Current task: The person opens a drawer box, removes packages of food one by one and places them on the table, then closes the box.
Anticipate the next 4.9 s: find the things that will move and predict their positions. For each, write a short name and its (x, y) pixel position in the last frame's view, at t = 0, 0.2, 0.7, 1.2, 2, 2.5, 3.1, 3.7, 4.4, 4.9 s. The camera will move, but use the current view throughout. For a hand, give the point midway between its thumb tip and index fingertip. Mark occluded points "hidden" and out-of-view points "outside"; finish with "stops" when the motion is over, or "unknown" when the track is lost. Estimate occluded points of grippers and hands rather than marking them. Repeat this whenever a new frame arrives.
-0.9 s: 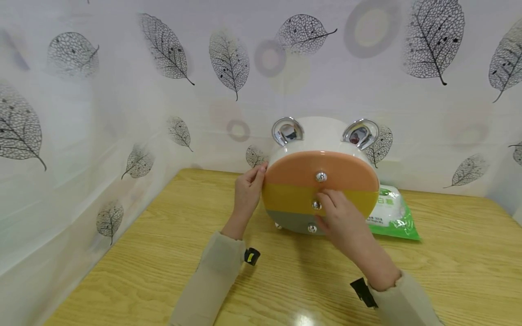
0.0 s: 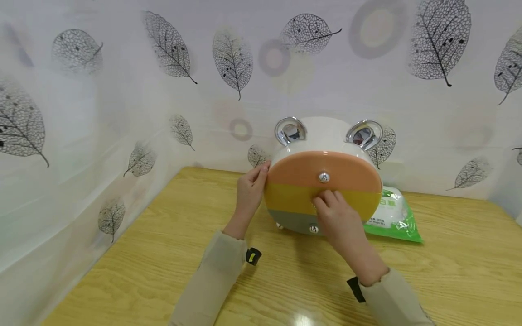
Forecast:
yellow drawer: (321, 199) (321, 199) (322, 202) (324, 213) (326, 228) (326, 237) (327, 242) stops
right hand: (317, 204) (317, 205) (317, 208) (318, 219) (319, 235) (322, 246) (322, 251) (322, 250) (321, 255) (319, 257)

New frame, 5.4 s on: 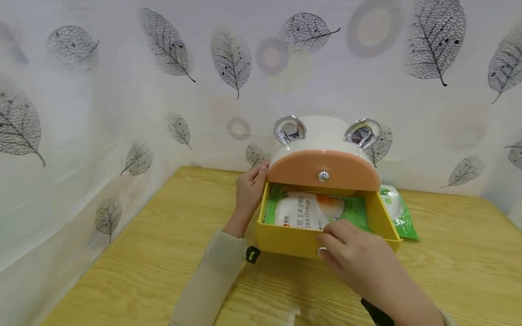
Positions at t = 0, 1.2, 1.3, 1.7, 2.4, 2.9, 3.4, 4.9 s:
green and white corn starch bag: (316, 212) (316, 212) (316, 212) (316, 212) (312, 210) (312, 209) (311, 204) (342, 176)
right hand: (318, 248) (330, 227) (331, 227) (328, 223) (319, 231) (321, 228) (330, 216) (386, 177)

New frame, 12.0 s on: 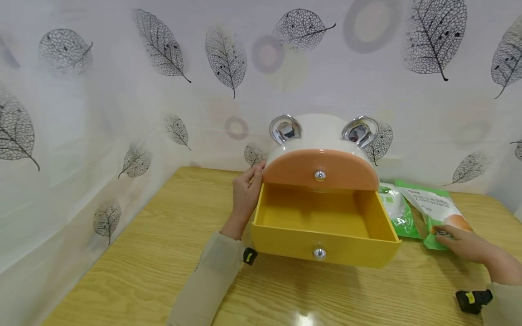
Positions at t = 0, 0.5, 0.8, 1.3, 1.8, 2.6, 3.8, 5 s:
yellow drawer: (322, 244) (322, 244) (322, 244) (322, 244) (322, 244) (322, 244) (321, 234) (319, 216)
right hand: (437, 232) (431, 216) (420, 204) (408, 191) (398, 188) (320, 255) (315, 239) (313, 227)

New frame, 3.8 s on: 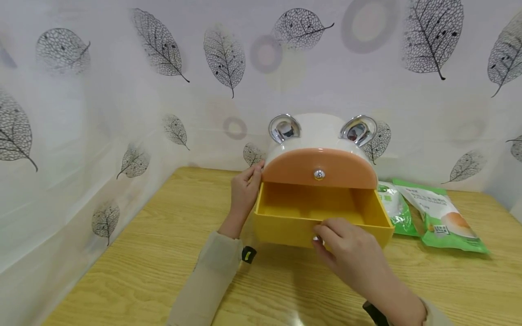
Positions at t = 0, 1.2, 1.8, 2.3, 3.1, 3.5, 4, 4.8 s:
yellow drawer: (321, 233) (318, 215) (316, 203) (315, 199) stops
right hand: (315, 238) (313, 226) (314, 219) (316, 217) (318, 211) (319, 210) (315, 211) (311, 234)

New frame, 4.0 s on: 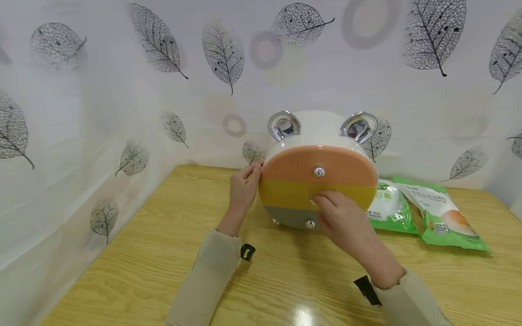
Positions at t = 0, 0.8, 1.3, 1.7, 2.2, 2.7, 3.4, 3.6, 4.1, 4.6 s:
gray-green drawer: (310, 220) (310, 220) (310, 219) (311, 219) (312, 225) (312, 234) (312, 245) (312, 248) (313, 258) (315, 266)
right hand: (315, 209) (311, 232) (306, 233) (307, 231) (309, 237) (311, 246) (311, 262) (311, 267) (311, 276) (314, 287)

